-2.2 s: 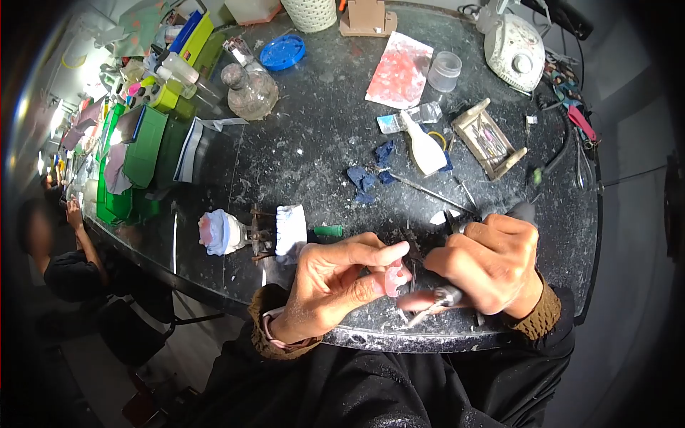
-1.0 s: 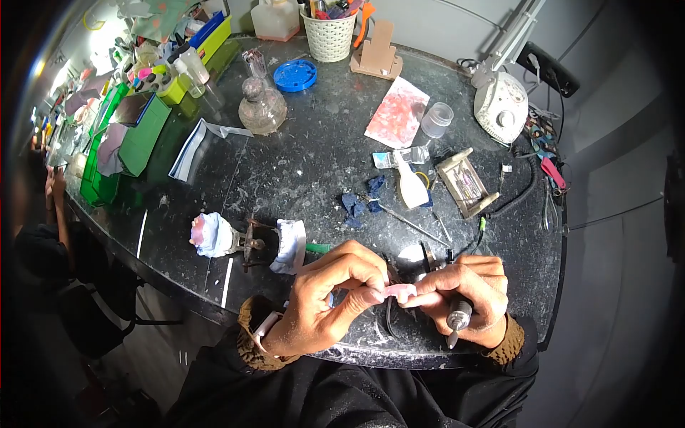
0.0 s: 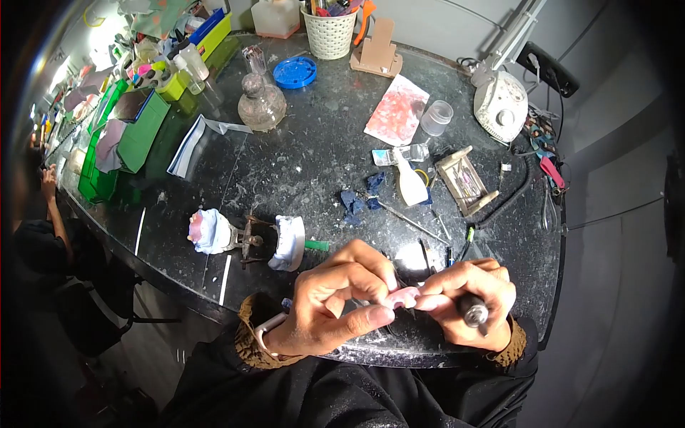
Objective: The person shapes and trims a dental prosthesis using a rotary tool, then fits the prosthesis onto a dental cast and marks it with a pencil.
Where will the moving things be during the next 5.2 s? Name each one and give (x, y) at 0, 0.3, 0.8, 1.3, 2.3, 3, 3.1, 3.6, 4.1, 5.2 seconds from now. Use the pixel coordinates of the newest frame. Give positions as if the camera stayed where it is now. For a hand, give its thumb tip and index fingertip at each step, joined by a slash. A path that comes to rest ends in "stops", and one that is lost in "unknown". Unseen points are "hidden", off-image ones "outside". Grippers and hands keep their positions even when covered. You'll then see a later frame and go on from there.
small pink dental prosthesis: (402, 297) (394, 330) (393, 298) (392, 295) (395, 288) (389, 302) (389, 303) (387, 305) (387, 304) (388, 295)
rotary tool handpiece: (472, 307) (460, 310) (447, 292) (443, 290) (455, 308) (437, 300) (437, 303) (433, 310) stops
left hand: (381, 304)/(380, 304) (387, 312)/(397, 321) (382, 296)/(389, 294) (380, 298)/(388, 289) (383, 296)/(388, 285) (389, 318)/(389, 301) (387, 320)/(389, 304) (387, 317)/(384, 305) stops
right hand: (412, 305)/(428, 299) (419, 319)/(409, 305) (392, 309)/(444, 293) (391, 296)/(446, 292) (419, 311)/(405, 289) (384, 328)/(430, 301) (383, 327)/(428, 305) (385, 339)/(419, 309) (385, 333)/(424, 308) (385, 322)/(437, 309)

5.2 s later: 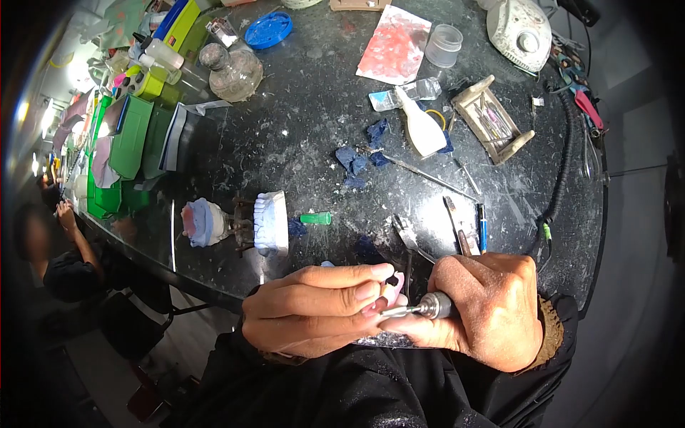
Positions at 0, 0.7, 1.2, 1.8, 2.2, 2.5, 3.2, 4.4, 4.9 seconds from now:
small pink dental prosthesis: (390, 291) (386, 304) (385, 300) (401, 312) (398, 301) (398, 298) (381, 298) (402, 279) (402, 277)
rotary tool handpiece: (452, 304) (481, 339) (477, 328) (485, 332) (479, 327) (480, 323) (478, 312) (461, 291) (463, 288)
left hand: (390, 314)/(376, 308) (389, 331)/(381, 310) (390, 323)/(375, 312) (387, 326)/(364, 291) (369, 307)/(366, 290) (369, 306)/(370, 290) (386, 315)/(387, 281) (388, 281)/(397, 274) (394, 283)/(398, 271)
right hand: (387, 326)/(459, 305) (435, 319)/(402, 282) (442, 330)/(411, 286) (398, 321)/(406, 292) (398, 314)/(405, 290) (403, 313)/(408, 292) (393, 339)/(421, 274) (407, 312)/(473, 283) (408, 309)/(477, 282)

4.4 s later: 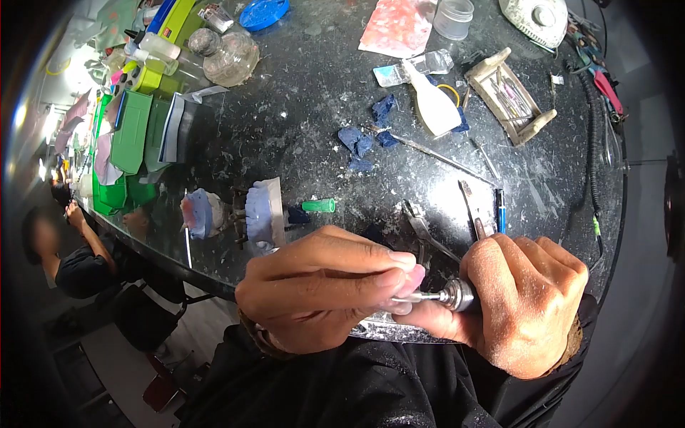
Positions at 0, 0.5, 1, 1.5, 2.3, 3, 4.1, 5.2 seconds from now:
small pink dental prosthesis: (409, 282) (409, 280) (410, 282) (409, 281) (411, 282) (405, 280) (452, 287) (387, 309)
rotary tool handpiece: (476, 293) (479, 290) (475, 293) (472, 294) (475, 292) (481, 292) (525, 313) (461, 355)
light blue dental cast: hidden hidden hidden hidden hidden hidden (275, 309) (372, 279)
left hand: (393, 282)/(402, 278) (399, 285)/(403, 275) (397, 285)/(404, 280) (393, 283)/(400, 280) (394, 282)/(403, 275) (400, 281)/(378, 279) (300, 321)/(315, 309) (395, 311)/(359, 245)
right hand: (415, 314)/(491, 286) (417, 311)/(495, 285) (411, 315)/(493, 286) (409, 313)/(489, 286) (411, 310)/(495, 286) (412, 313)/(503, 286) (433, 303)/(446, 262) (398, 316)/(391, 296)

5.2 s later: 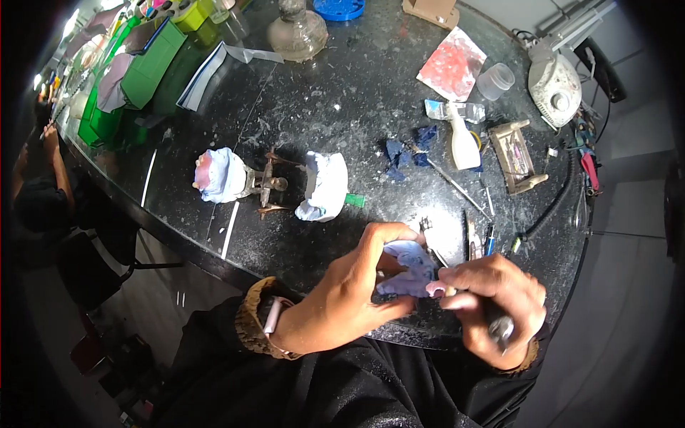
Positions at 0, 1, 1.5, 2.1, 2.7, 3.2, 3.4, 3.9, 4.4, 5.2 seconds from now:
small pink dental prosthesis: (439, 288) hidden hidden hidden hidden hidden hidden (459, 258) hidden hidden
rotary tool handpiece: (497, 320) (494, 343) (473, 353) (499, 339) (499, 359) (507, 349) (500, 354) (521, 299) (522, 292) (525, 308)
light blue dental cast: (407, 270) (422, 307) (406, 324) (416, 332) (435, 339) (444, 325) (443, 334) (449, 277) (458, 280) (455, 290)
left hand: (414, 302)/(407, 238) (430, 334)/(431, 272) (421, 355)/(425, 313) (428, 352)/(462, 325) (446, 347)/(463, 316) (449, 336)/(462, 297) (449, 338)/(463, 299) (430, 240)/(468, 285) (451, 255)/(461, 310) (453, 288)/(478, 262)
right hand: (444, 295)/(449, 276) (429, 331)/(460, 279) (427, 338)/(438, 313) (432, 341)/(447, 313) (457, 375)/(444, 320) (459, 331)/(448, 308) (461, 320)/(446, 317) (456, 290)/(460, 246) (474, 287)/(465, 256) (466, 300)/(466, 267)

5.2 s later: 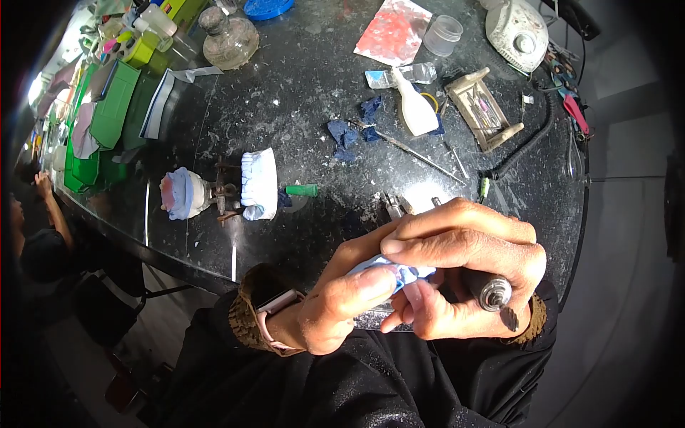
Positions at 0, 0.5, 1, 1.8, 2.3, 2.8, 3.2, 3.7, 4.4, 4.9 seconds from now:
small pink dental prosthesis: hidden hidden hidden hidden (361, 265) (359, 259) (358, 257) (392, 249) (388, 247) (388, 255)
rotary tool handpiece: (489, 290) (491, 282) (490, 268) (492, 261) (485, 292) (478, 288) (481, 297) (491, 287) (489, 292) (486, 302)
light blue dental cast: (395, 274) (403, 277) (401, 270) (399, 269) (373, 287) (358, 279) (354, 278) (371, 240) (369, 242) (367, 245)
left hand: (384, 274)/(436, 236) (386, 262)/(439, 240) (372, 233)/(438, 288) (375, 231)/(443, 289) (341, 210)/(405, 286) (277, 169)/(402, 256) (287, 206)/(399, 254) (357, 254)/(381, 233) (371, 272)/(399, 229) (358, 282)/(383, 243)
right hand: (412, 285)/(393, 247) (417, 283)/(405, 253) (416, 273)/(405, 241) (417, 273)/(406, 237) (391, 315)/(388, 250) (387, 304)/(388, 245) (388, 308)/(388, 241) (391, 303)/(403, 227) (388, 308)/(406, 242) (384, 308)/(400, 252)

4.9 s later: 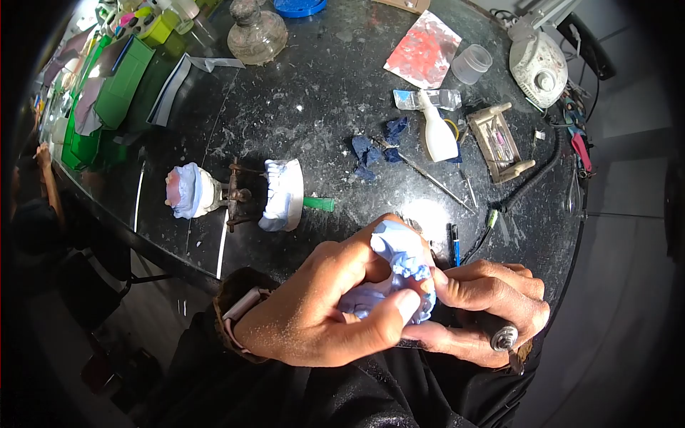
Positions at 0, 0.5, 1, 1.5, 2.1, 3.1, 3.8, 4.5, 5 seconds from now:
small pink dental prosthesis: (417, 286) (416, 280) (418, 266) (425, 264) (438, 298) (437, 304) (446, 307) (445, 296) (443, 297)
rotary tool handpiece: (500, 332) (497, 330) (493, 311) (501, 315) (509, 327) (487, 323) (491, 318) (504, 315) (507, 310)
light blue dental cast: (398, 275) (398, 271) (397, 268) (406, 279) (417, 304) (417, 309) (424, 331) (424, 321) (424, 318)
left hand: (388, 310)/(412, 273) (392, 312)/(409, 275) (387, 319)/(395, 187) (386, 365)/(407, 209) (400, 414)/(418, 254) (400, 422)/(421, 277) (421, 393)/(447, 256) (435, 378)/(425, 262) (434, 368)/(426, 269)
right hand: (406, 332)/(431, 285) (405, 328)/(428, 280) (402, 317)/(427, 240) (416, 322)/(433, 236) (442, 313)/(449, 297) (435, 326)/(437, 319) (436, 301)/(439, 306) (444, 319)/(463, 307) (449, 319)/(457, 318)

